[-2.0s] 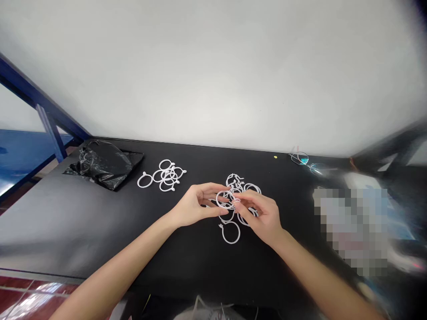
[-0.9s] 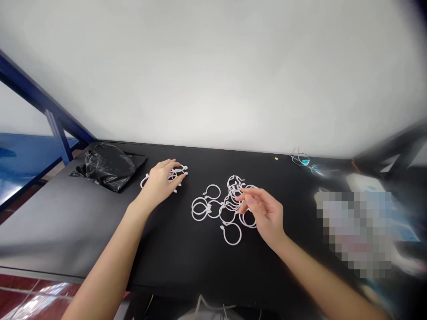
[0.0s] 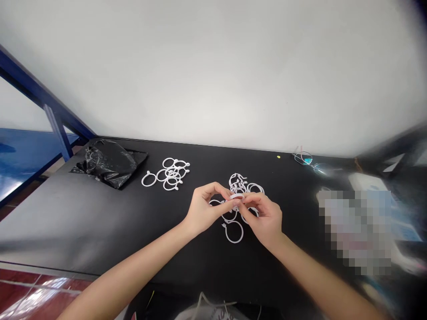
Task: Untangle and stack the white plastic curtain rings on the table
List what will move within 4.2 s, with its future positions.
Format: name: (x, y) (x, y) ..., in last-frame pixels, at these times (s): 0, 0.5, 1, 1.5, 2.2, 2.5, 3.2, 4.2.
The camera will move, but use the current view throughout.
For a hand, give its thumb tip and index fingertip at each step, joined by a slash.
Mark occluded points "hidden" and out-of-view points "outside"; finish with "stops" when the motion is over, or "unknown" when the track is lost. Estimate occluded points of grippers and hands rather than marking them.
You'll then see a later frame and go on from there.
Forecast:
white plastic curtain ring: (236, 197) (231, 196) (223, 223) (207, 208) (188, 191) (181, 184) stops
white plastic curtain ring: hidden hidden hidden hidden (253, 189) (243, 211) (228, 211) (190, 174)
left hand: (240, 202)/(229, 203) (231, 193)/(217, 196) (235, 251)/(226, 225) (218, 193)/(213, 202) (201, 173)/(200, 174) (247, 228)/(250, 197) (238, 230)/(236, 206) (232, 210)/(233, 186)
right hand: (238, 203)/(241, 205) (244, 205)/(242, 199) (230, 235)/(222, 236) (248, 203)/(242, 203) (255, 184)/(255, 181) (233, 202)/(238, 207) (242, 214)/(236, 213) (244, 192)/(244, 195)

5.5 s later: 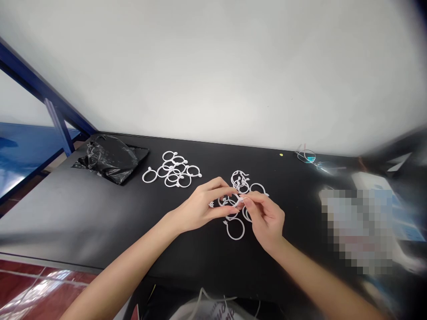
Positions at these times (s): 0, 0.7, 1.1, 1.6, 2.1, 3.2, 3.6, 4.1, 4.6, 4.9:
white plastic curtain ring: (232, 204) (199, 174) (202, 171) stops
white plastic curtain ring: hidden hidden hidden (242, 192) (244, 190) (228, 197) (212, 179) (193, 169) stops
white plastic curtain ring: hidden hidden hidden hidden hidden hidden hidden hidden (226, 195) (225, 205)
left hand: (237, 212)/(240, 194) (207, 178)/(208, 171) (235, 214)/(237, 195) (228, 194)/(226, 195) (236, 213)/(233, 205) (232, 208)/(233, 193) (217, 185)/(217, 171) (203, 173)/(200, 161) (223, 186)/(229, 187) (231, 201)/(233, 196)
right hand: (246, 200)/(239, 200) (233, 199)/(232, 202) (245, 192)/(243, 195) (250, 189)/(251, 187) (250, 188)/(251, 185) (240, 203)/(237, 201) (239, 196)/(237, 192) (229, 206)/(226, 193) (236, 204)/(232, 200) (233, 213)/(233, 215)

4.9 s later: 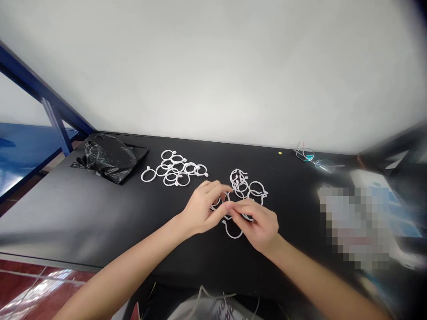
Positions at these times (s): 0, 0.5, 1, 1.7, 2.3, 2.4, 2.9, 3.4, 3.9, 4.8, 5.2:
white plastic curtain ring: (223, 203) (220, 208) (202, 167) stops
white plastic curtain ring: hidden hidden (216, 197) (199, 181) stops
white plastic curtain ring: hidden hidden hidden (221, 192) (226, 188) (226, 189) (227, 189) (227, 186) (228, 188) (230, 194) (230, 191)
white plastic curtain ring: hidden hidden hidden (220, 198) (224, 194) (224, 195) (226, 192) (226, 192) (224, 188) (227, 197) (215, 185)
white plastic curtain ring: (234, 228) (234, 228) (234, 228) (234, 225) (239, 217) stops
left hand: (230, 199)/(232, 195) (223, 203)/(224, 206) (207, 177)/(202, 174) (218, 191)/(219, 192) (224, 200)/(224, 197) (225, 204)/(224, 198) (225, 202)/(226, 196) (223, 198)/(225, 199) (227, 198)/(229, 199) (219, 197)/(224, 195) (211, 185)/(208, 188)
right hand: (232, 210)/(231, 213) (228, 220)/(223, 217) (220, 213)/(217, 206) (231, 202)/(223, 199) (236, 197)/(227, 195) (236, 196)/(229, 195) (237, 195)/(231, 193) (236, 196)/(231, 194) (236, 197)/(233, 187) (240, 198)/(238, 194) (244, 199)/(243, 195)

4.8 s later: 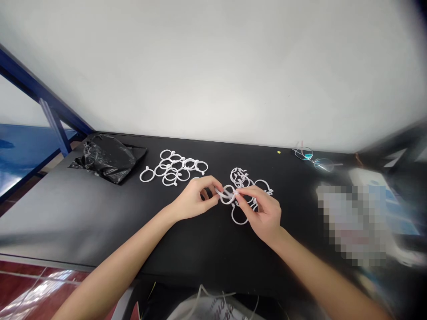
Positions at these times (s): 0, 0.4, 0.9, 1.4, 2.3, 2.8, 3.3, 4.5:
white plastic curtain ring: (228, 193) (229, 190) (233, 187) (224, 196) (198, 170) (193, 174) (193, 174) hidden
white plastic curtain ring: (225, 196) (213, 185) (221, 205) (222, 198) (220, 197) (225, 205) hidden hidden
left hand: (218, 196)/(223, 194) (209, 184)/(207, 188) (221, 203)/(223, 201) (232, 209)/(230, 192) (209, 178)/(214, 170) (225, 196)/(226, 208) (224, 197)/(221, 211) (232, 196)/(239, 182)
right hand: (239, 197)/(236, 193) (242, 198)/(241, 194) (248, 194)/(248, 189) (237, 201)/(235, 200) (225, 203)/(219, 208) (225, 208)/(226, 211) (227, 208)/(235, 223) (232, 206)/(228, 205)

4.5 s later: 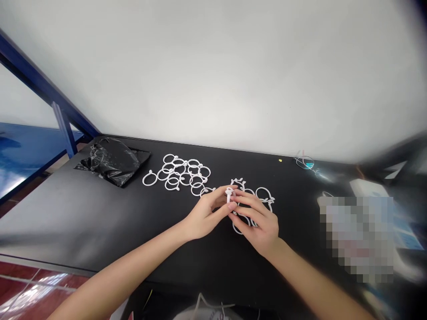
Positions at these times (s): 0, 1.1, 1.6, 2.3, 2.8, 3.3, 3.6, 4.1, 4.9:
white plastic curtain ring: (230, 195) (207, 184) hidden hidden hidden hidden hidden hidden hidden
white plastic curtain ring: hidden (247, 203) (247, 202) (245, 200) (244, 201) (239, 190) (237, 190) (243, 189) (223, 209)
white plastic curtain ring: hidden hidden hidden (234, 204) (239, 195) (224, 190) (221, 192) (223, 205) hidden
left hand: (234, 203)/(240, 189) (211, 186)/(214, 174) (218, 192)/(223, 187) (235, 206)/(239, 204) (235, 207)/(235, 197) (228, 194)/(220, 203) (219, 184)/(205, 203) (226, 197)/(209, 211) (233, 213)/(233, 204)
right hand: (234, 213)/(230, 212) (240, 195)/(238, 192) (243, 193)/(240, 193) (253, 201)/(256, 201) (250, 203)/(255, 201) (249, 203)/(253, 199) (251, 201)/(254, 197) (256, 195)/(261, 192) (238, 210)/(237, 204)

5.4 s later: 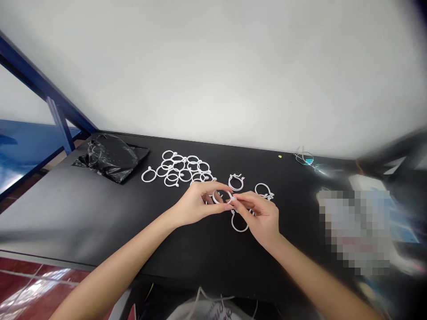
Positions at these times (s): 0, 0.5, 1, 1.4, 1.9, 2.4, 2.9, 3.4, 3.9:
white plastic curtain ring: (222, 196) (205, 177) (207, 178) (207, 178) (207, 178) (207, 178) hidden hidden hidden
white plastic curtain ring: hidden (214, 203) (215, 202) (229, 198) (233, 212) (216, 193) (204, 180) hidden hidden
white plastic curtain ring: (236, 182) (236, 182) (236, 182) (236, 182) (236, 182) (236, 182) (236, 183) (234, 189) (226, 208)
left hand: (231, 208)/(233, 194) (212, 180)/(213, 172) (220, 213)/(213, 210) (226, 206)/(223, 212) (244, 222)/(232, 210) (239, 216)/(232, 224) (211, 183)/(206, 175) (230, 191)/(232, 185) (228, 184)/(241, 196)
right hand: (235, 203)/(232, 199) (232, 204)/(231, 192) (239, 199)/(237, 192) (240, 196)/(238, 199) (242, 201)/(252, 220) (240, 205)/(248, 227) (240, 193)/(234, 191) (238, 201)/(230, 202) (232, 210)/(223, 205)

